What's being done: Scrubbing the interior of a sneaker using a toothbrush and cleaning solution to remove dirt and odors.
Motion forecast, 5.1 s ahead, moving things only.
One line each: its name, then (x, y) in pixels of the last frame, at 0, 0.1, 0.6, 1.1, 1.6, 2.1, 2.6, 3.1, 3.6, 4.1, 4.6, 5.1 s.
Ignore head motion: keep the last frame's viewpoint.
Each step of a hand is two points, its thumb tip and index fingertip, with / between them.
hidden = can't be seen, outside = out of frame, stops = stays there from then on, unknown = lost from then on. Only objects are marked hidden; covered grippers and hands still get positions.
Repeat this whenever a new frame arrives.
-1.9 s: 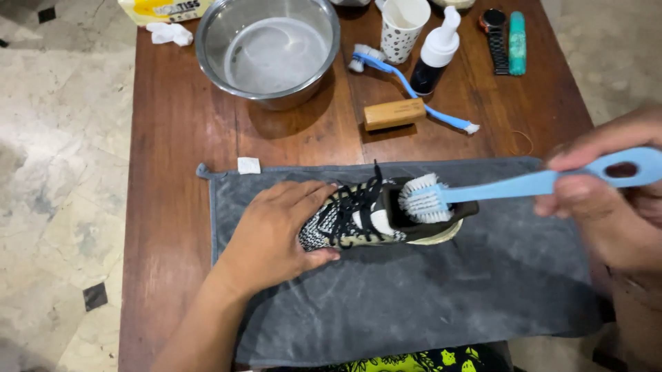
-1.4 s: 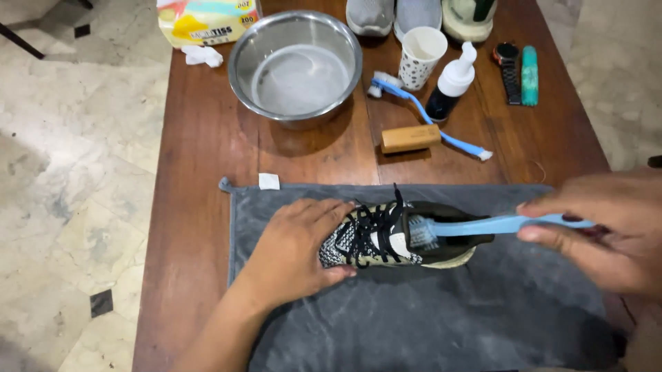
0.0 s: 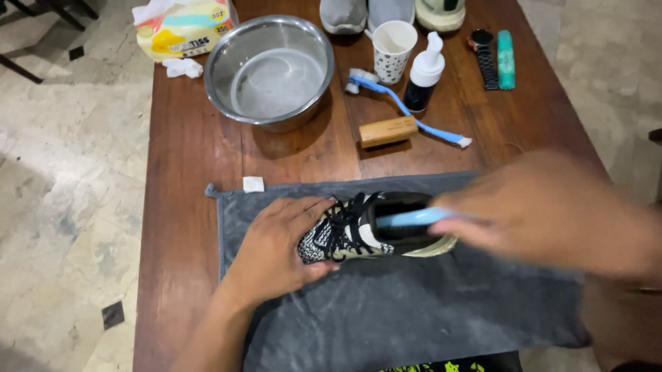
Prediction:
black and white knit sneaker: (359, 227) (361, 228) (358, 228) (354, 227) (361, 227) (367, 227) (373, 272) (425, 277) (416, 269) (416, 262) (401, 266) (391, 252)
light blue long-handled shoe brush: (429, 216) (455, 211) (400, 220) (411, 223) (475, 215) (446, 196) (423, 183) (404, 242) (374, 250) (390, 244) (367, 251) (361, 264)
left hand: (334, 269)/(332, 200) (336, 269)/(331, 199) (334, 268)/(332, 199) (334, 265)/(334, 200) (331, 268)/(334, 201) (342, 266)/(334, 202) (336, 256)/(339, 210) (344, 260)/(324, 244) (374, 291)/(377, 222) (378, 288)/(378, 218) (376, 288)/(375, 218) (374, 295)/(378, 224)
right hand: (445, 225)/(441, 212) (467, 217)/(458, 206) (421, 231)/(434, 227) (373, 246)/(395, 236) (419, 226)/(499, 239) (387, 193)/(443, 223) (409, 160)/(440, 177) (387, 285)/(446, 250) (428, 191)/(427, 243) (479, 208)/(462, 257) (452, 245)/(432, 271) (422, 301)/(452, 303)

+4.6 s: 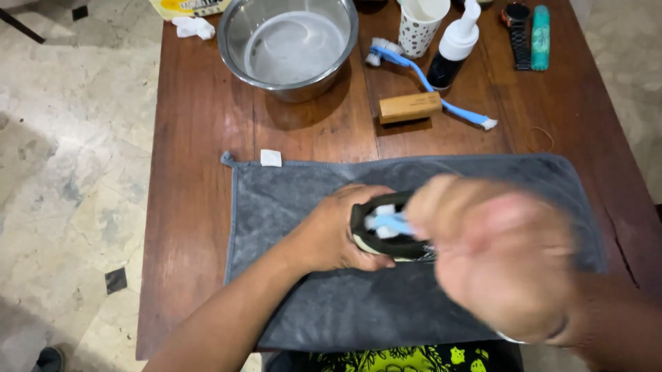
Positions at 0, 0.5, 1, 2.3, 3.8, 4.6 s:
black and white knit sneaker: (419, 246) (410, 232) (430, 252) (433, 250) (433, 247) (434, 253)
light blue long-handled shoe brush: (403, 223) (407, 234) (407, 236) (424, 216) (407, 224) (428, 238)
right hand: (508, 219)/(475, 248) (496, 275)/(505, 283) (476, 242)/(489, 268) (491, 195)/(500, 236) (470, 175)/(471, 226) (511, 209)/(475, 240)

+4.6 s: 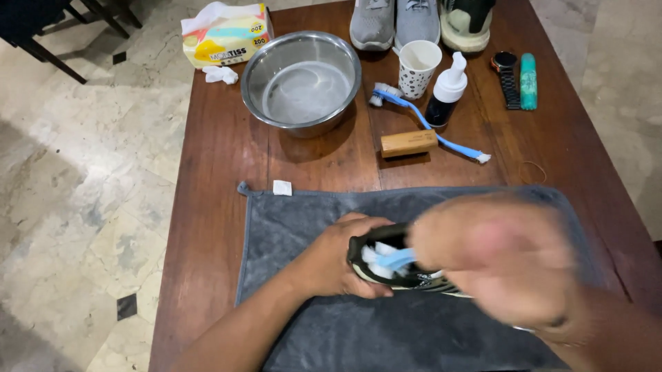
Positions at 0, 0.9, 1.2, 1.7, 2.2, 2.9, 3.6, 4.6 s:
light blue long-handled shoe brush: (408, 255) (378, 251) (392, 249) (391, 251) (400, 250) (405, 253) (403, 253) (411, 270)
right hand: (470, 230)/(448, 257) (420, 237)/(433, 273) (433, 242)/(446, 252) (449, 221)/(446, 249) (454, 221)/(445, 255) (435, 273)/(429, 262) (434, 272)/(442, 269) (445, 280)/(450, 301)

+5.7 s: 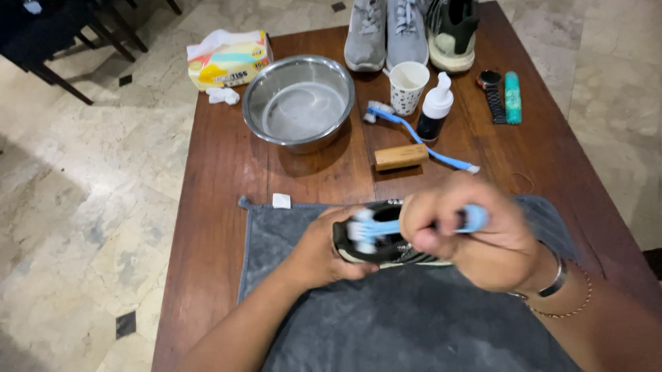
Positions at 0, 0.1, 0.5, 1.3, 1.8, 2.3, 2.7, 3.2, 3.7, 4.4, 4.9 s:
black and white knit sneaker: (412, 248) (399, 234) (397, 226) (395, 235) (400, 230) (441, 218) (425, 233) (390, 194) (349, 215) (356, 225) (359, 225)
light blue long-handled shoe brush: (403, 225) (397, 227) (391, 233) (386, 235) (381, 241) (362, 246) (378, 265) (381, 268) (409, 223) (422, 199) (413, 195)
left hand: (377, 269)/(372, 213) (374, 269)/(370, 208) (373, 271)/(369, 207) (376, 277)/(374, 212) (376, 280)/(375, 214) (375, 280)/(376, 219) (378, 269)/(375, 222) (338, 299)/(351, 256) (330, 250)/(308, 177) (322, 268)/(309, 198) (330, 258)/(317, 195)
right hand: (412, 236)/(436, 233) (414, 238)/(442, 236) (400, 247)/(421, 247) (396, 246)/(415, 244) (389, 256)/(409, 256) (374, 259)/(373, 260) (363, 315)/(369, 327) (361, 340)/(386, 342) (446, 239)/(448, 256) (436, 204)/(427, 197) (439, 192)/(429, 199)

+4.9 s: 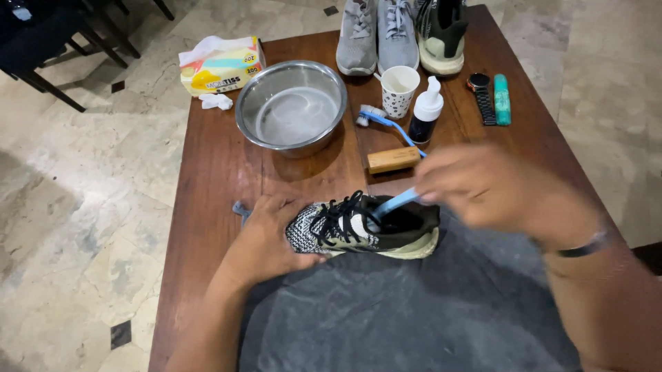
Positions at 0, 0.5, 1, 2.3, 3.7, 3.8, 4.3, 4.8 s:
black and white knit sneaker: (354, 228) (353, 221) (351, 219) (360, 211) (358, 209) (359, 207) (353, 207) (359, 208)
light blue long-handled shoe brush: (405, 197) (421, 195) (386, 200) (418, 197) (415, 184) (421, 186) (381, 198) (413, 185)
left hand: (326, 262)/(312, 200) (327, 258)/(312, 202) (326, 258)/(309, 199) (327, 246)/(311, 190) (326, 249)/(312, 190) stops
right hand: (431, 194)/(421, 201) (438, 187)/(425, 188) (415, 195)/(399, 202) (464, 192)/(450, 210) (472, 185)/(443, 197) (467, 187)/(438, 193) (426, 197)/(397, 196) (445, 185)/(431, 196)

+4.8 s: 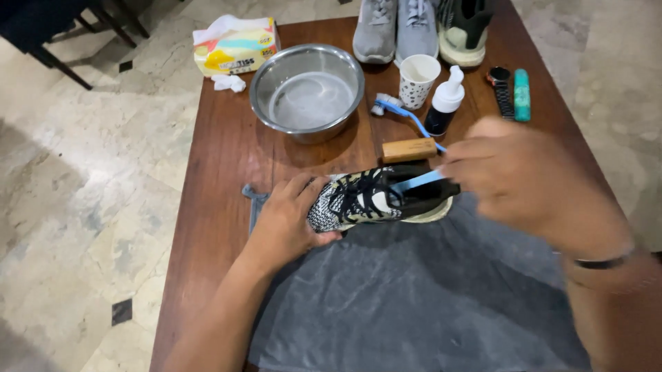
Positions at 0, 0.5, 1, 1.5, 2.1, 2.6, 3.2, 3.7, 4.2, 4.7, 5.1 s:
light blue long-handled shoe brush: (429, 177) (420, 179) (411, 178) (432, 177) (410, 181) (426, 178) (418, 180) (423, 179) (394, 182) (421, 181) (430, 178)
right hand: (462, 178)/(448, 189) (461, 186)/(445, 190) (453, 186)/(431, 173) (460, 198)/(450, 172) (458, 180)/(426, 185) (463, 186)/(442, 183) (462, 187)/(435, 183) (464, 184)/(447, 192) (441, 189)/(413, 187) (469, 185)/(429, 180) (482, 183)/(443, 187)

